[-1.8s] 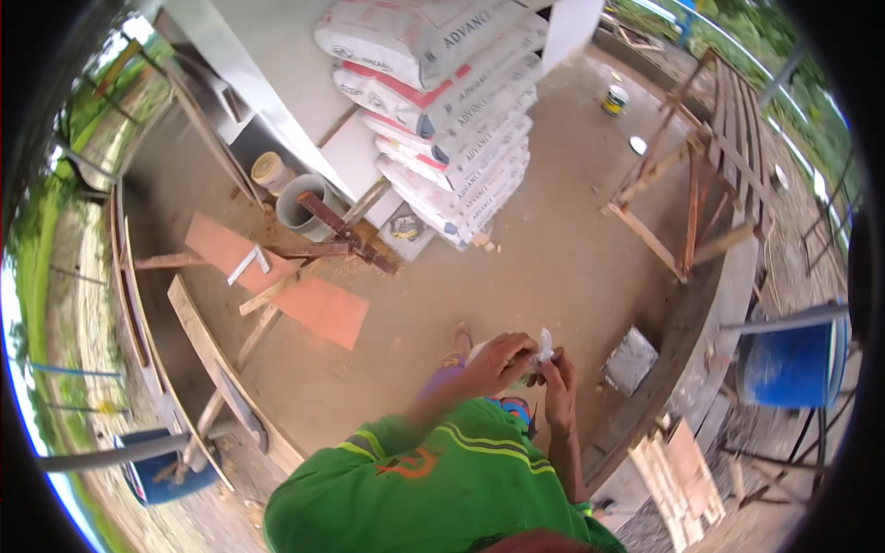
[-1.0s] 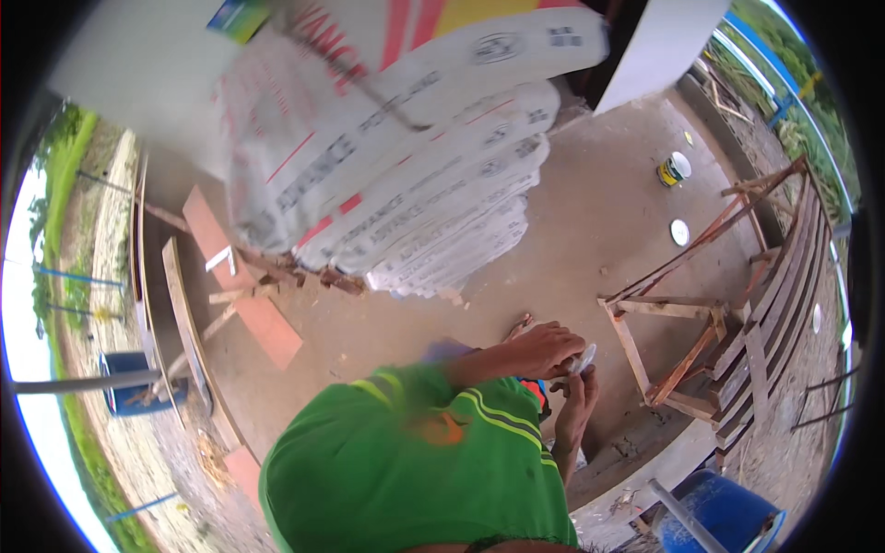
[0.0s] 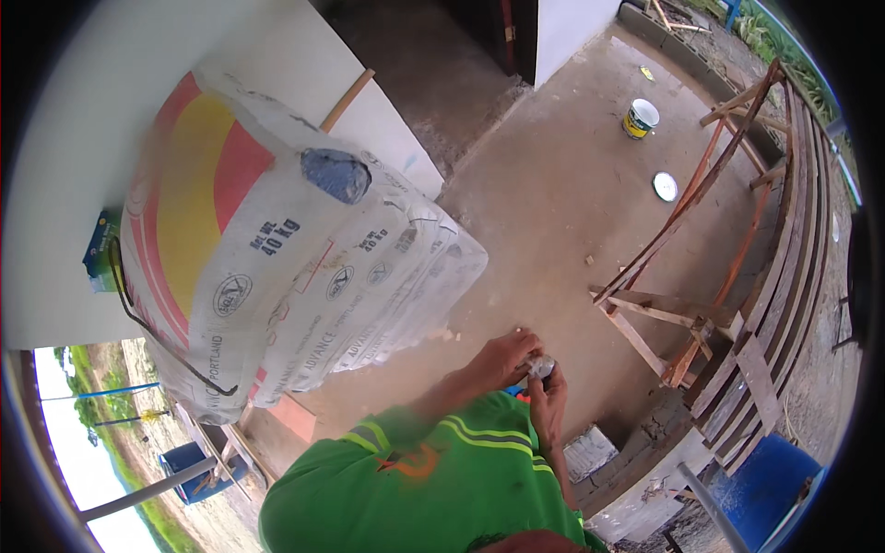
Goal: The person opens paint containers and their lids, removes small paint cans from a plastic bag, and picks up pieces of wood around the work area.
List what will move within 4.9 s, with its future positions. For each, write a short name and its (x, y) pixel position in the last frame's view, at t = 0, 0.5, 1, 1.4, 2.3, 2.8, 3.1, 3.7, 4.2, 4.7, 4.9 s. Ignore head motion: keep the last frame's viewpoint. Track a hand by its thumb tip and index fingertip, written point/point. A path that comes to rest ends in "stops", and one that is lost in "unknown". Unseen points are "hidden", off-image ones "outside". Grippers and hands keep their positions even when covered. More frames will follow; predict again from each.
clear plastic bag: (536, 365) (655, 253) (610, 123) (612, 63) outside outside outside outside outside stops
left hand: (536, 364)/(539, 352) (652, 249)/(653, 237) (646, 125)/(649, 130) (650, 58)/(645, 67) outside outside outside outside outside stops
right hand: (536, 375)/(535, 365) (655, 254)/(648, 254) (656, 135)/(652, 135) (650, 68)/(649, 73) outside outside outside outside outside stops

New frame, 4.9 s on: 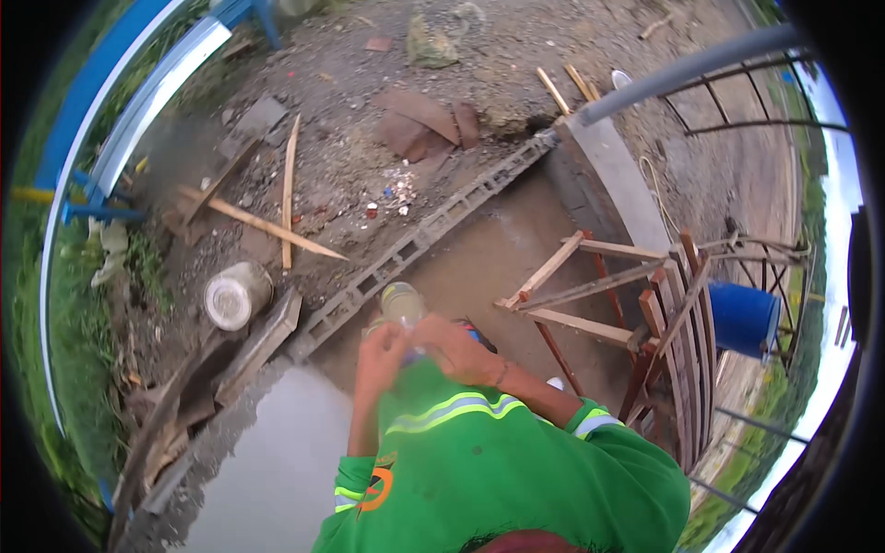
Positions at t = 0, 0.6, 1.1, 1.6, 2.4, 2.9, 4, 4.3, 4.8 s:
clear plastic bag: (402, 307) (449, 327) (553, 326) (690, 334) (677, 326) (680, 327) (677, 313) (675, 310) (666, 308)
left hand: (408, 332)/(408, 341) (461, 323)/(451, 318) (577, 318)/(570, 311) (706, 330)/(703, 325) (704, 327)/(689, 321) (702, 329)/(687, 319) (685, 294)/(685, 292) (686, 290)/(685, 285) (672, 286)/(673, 288)
right hand: (430, 346)/(424, 339) (462, 333)/(463, 324) (578, 332)/(581, 329) (688, 334)/(689, 329) (683, 334)/(679, 327) (689, 341)/(685, 333) (689, 325)/(688, 325) (676, 322)/(685, 315) (676, 306)/(688, 307)

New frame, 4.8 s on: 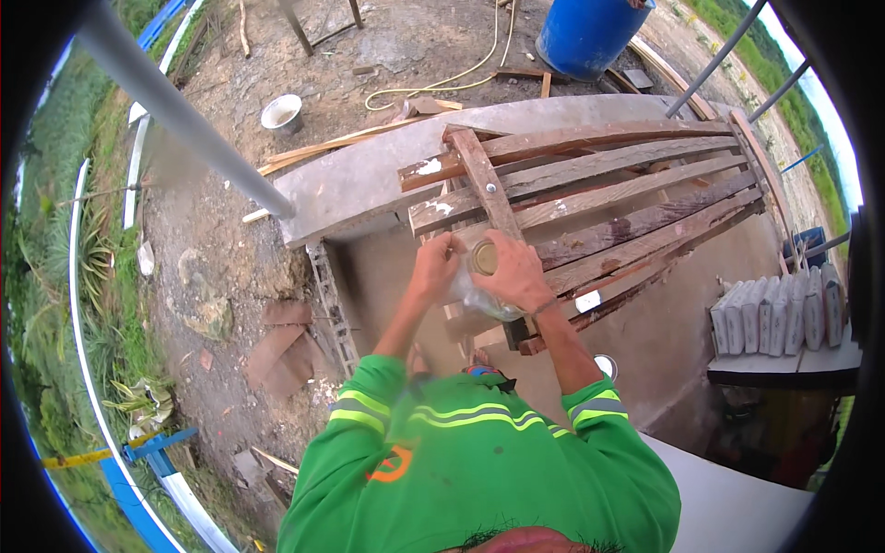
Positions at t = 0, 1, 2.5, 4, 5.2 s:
clear plastic bag: (478, 288) (513, 287) (493, 275) (452, 174) (356, 180)
small Boysen paint can: (485, 259) (562, 193) (404, 209) (394, 211) (320, 276)
small Boysen paint can: hidden (520, 292) (509, 298) (480, 230) hidden
left hand: (455, 254)/(459, 250) (516, 193)/(548, 194) (374, 205)/(420, 207) (364, 205)/(410, 202) (331, 276)/(321, 275)
right hand: (478, 276)/(494, 238) (593, 182)/(541, 145) (511, 312)/(523, 265) (476, 197)/(495, 190) (363, 199)/(370, 178)

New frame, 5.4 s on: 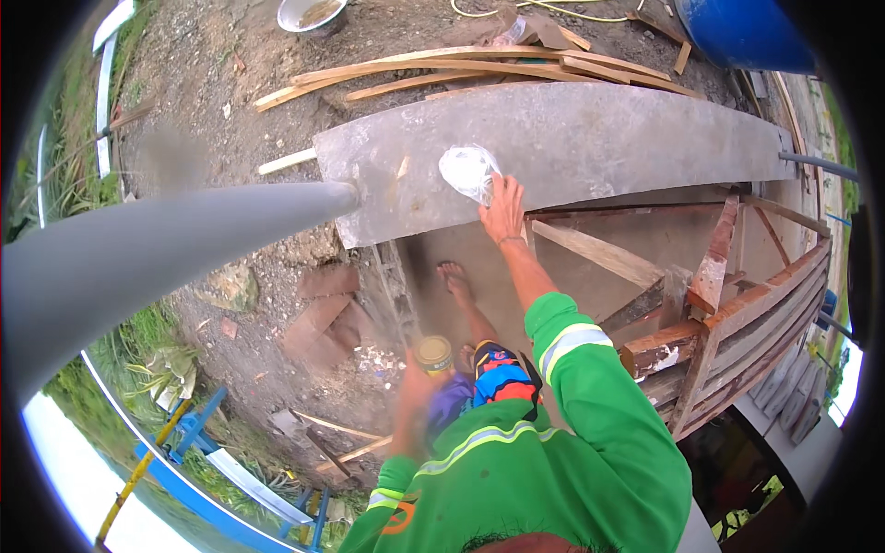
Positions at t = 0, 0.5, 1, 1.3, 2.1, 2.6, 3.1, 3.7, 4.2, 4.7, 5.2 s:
clear plastic bag: (469, 171) (465, 172) (488, 187) (482, 191) (479, 191) (493, 195) (486, 205) (474, 195) stops
small Boysen paint can: (433, 357) (451, 318) (464, 172) (459, 173) (458, 175) (471, 171) (473, 172) stops
small Boysen paint can: hidden hidden (494, 189) (492, 191) (488, 192) (498, 196) (496, 203) (510, 195) (468, 289) (447, 340) (419, 414)
left hand: (455, 372)/(427, 347) (461, 339)/(444, 296) (480, 186)/(455, 158) (472, 189)/(450, 159) (476, 186)/(443, 164) (485, 187)/(457, 156) (486, 186)/(461, 155) (468, 186)/(451, 159) (481, 315)/(462, 256) (438, 325)/(459, 322) (430, 431)/(393, 415)
right hand: (485, 208)/(496, 176) (477, 176)/(475, 167) (478, 211)/(474, 201) (486, 211)/(482, 207) (490, 207)/(491, 179) (505, 207)/(518, 196) (492, 234)/(497, 229) (508, 208)/(526, 178) (472, 279)/(476, 258) (433, 347)/(424, 320) (445, 346)/(437, 327)

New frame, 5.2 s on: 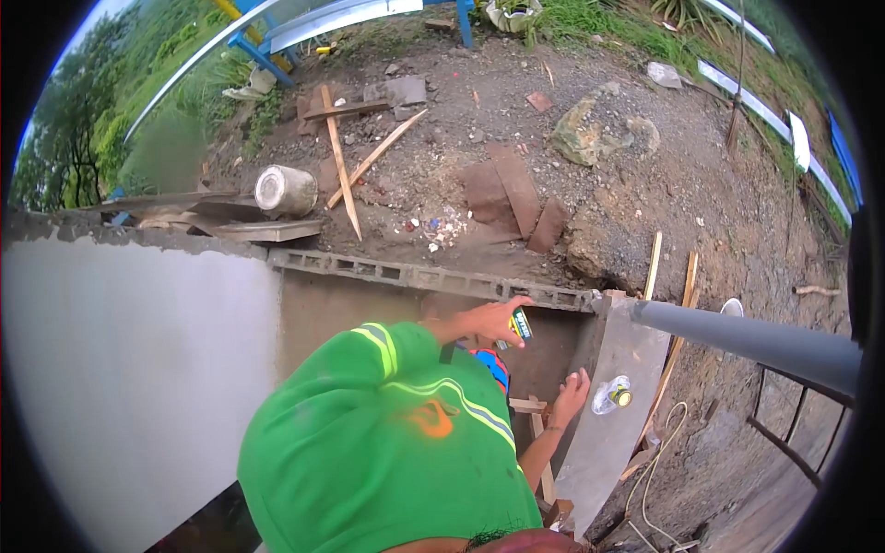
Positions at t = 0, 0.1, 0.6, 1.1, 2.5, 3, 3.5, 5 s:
small Boysen paint can: (514, 326) (478, 310) (342, 325) (351, 344) (368, 234) (328, 176) (336, 182) (382, 62)
left hand: (521, 347)/(526, 305) (485, 324)/(482, 291) (349, 317)/(334, 312) (353, 333)/(342, 342) (366, 212)/(359, 238) (320, 153)/(318, 179) (330, 162)/(325, 187) (392, 49)/(391, 51)
right hand: (575, 376)/(581, 369) (559, 368)/(565, 361) (530, 393)/(527, 393) (519, 285)/(521, 281) (435, 62)/(441, 72) (433, 61)/(436, 63) (425, 52)/(435, 59) outside

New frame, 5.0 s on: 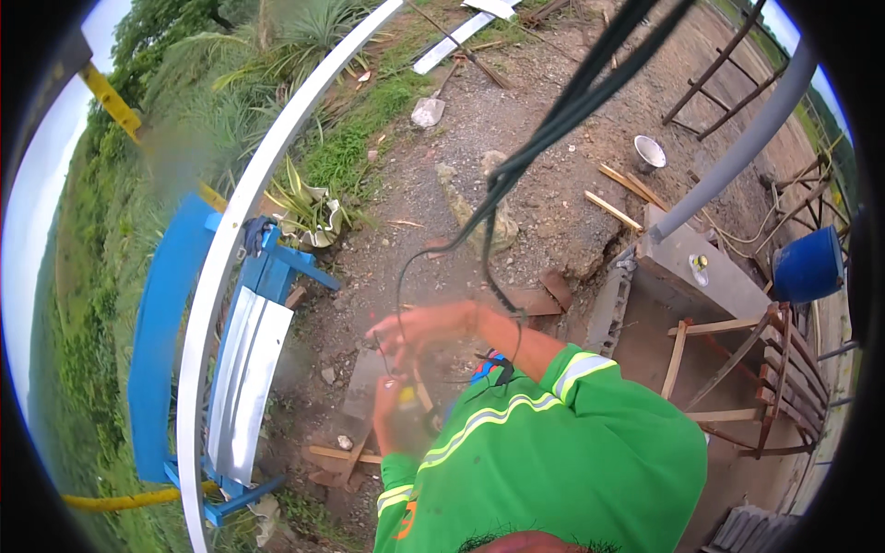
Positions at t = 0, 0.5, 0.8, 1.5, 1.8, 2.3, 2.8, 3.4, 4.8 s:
small Boysen paint can: (404, 393) (487, 312) (482, 270) (525, 206) (533, 184) (546, 151) (535, 184) (521, 226) (679, 430)
thin black wire: (487, 207) (539, 132) (619, 60) (606, 86) (699, 28) (701, 18) outside hidden hidden
left hand: (405, 377)/(398, 378) (502, 305)/(489, 294) (495, 259)/(480, 257) (534, 204)/(524, 198) (538, 179)/(525, 181) (560, 149)/(550, 151) (566, 138)/(564, 145) (531, 232)/(531, 230) (672, 433)/(682, 432)
right hand: (399, 342)/(373, 336) (484, 167)/(445, 178) (688, 177)/(633, 106) (525, 24)/(493, 24) (657, 42)/(615, 13) (717, 29)/(707, 3) outside (627, 339)/(626, 342) (534, 455)/(527, 455)

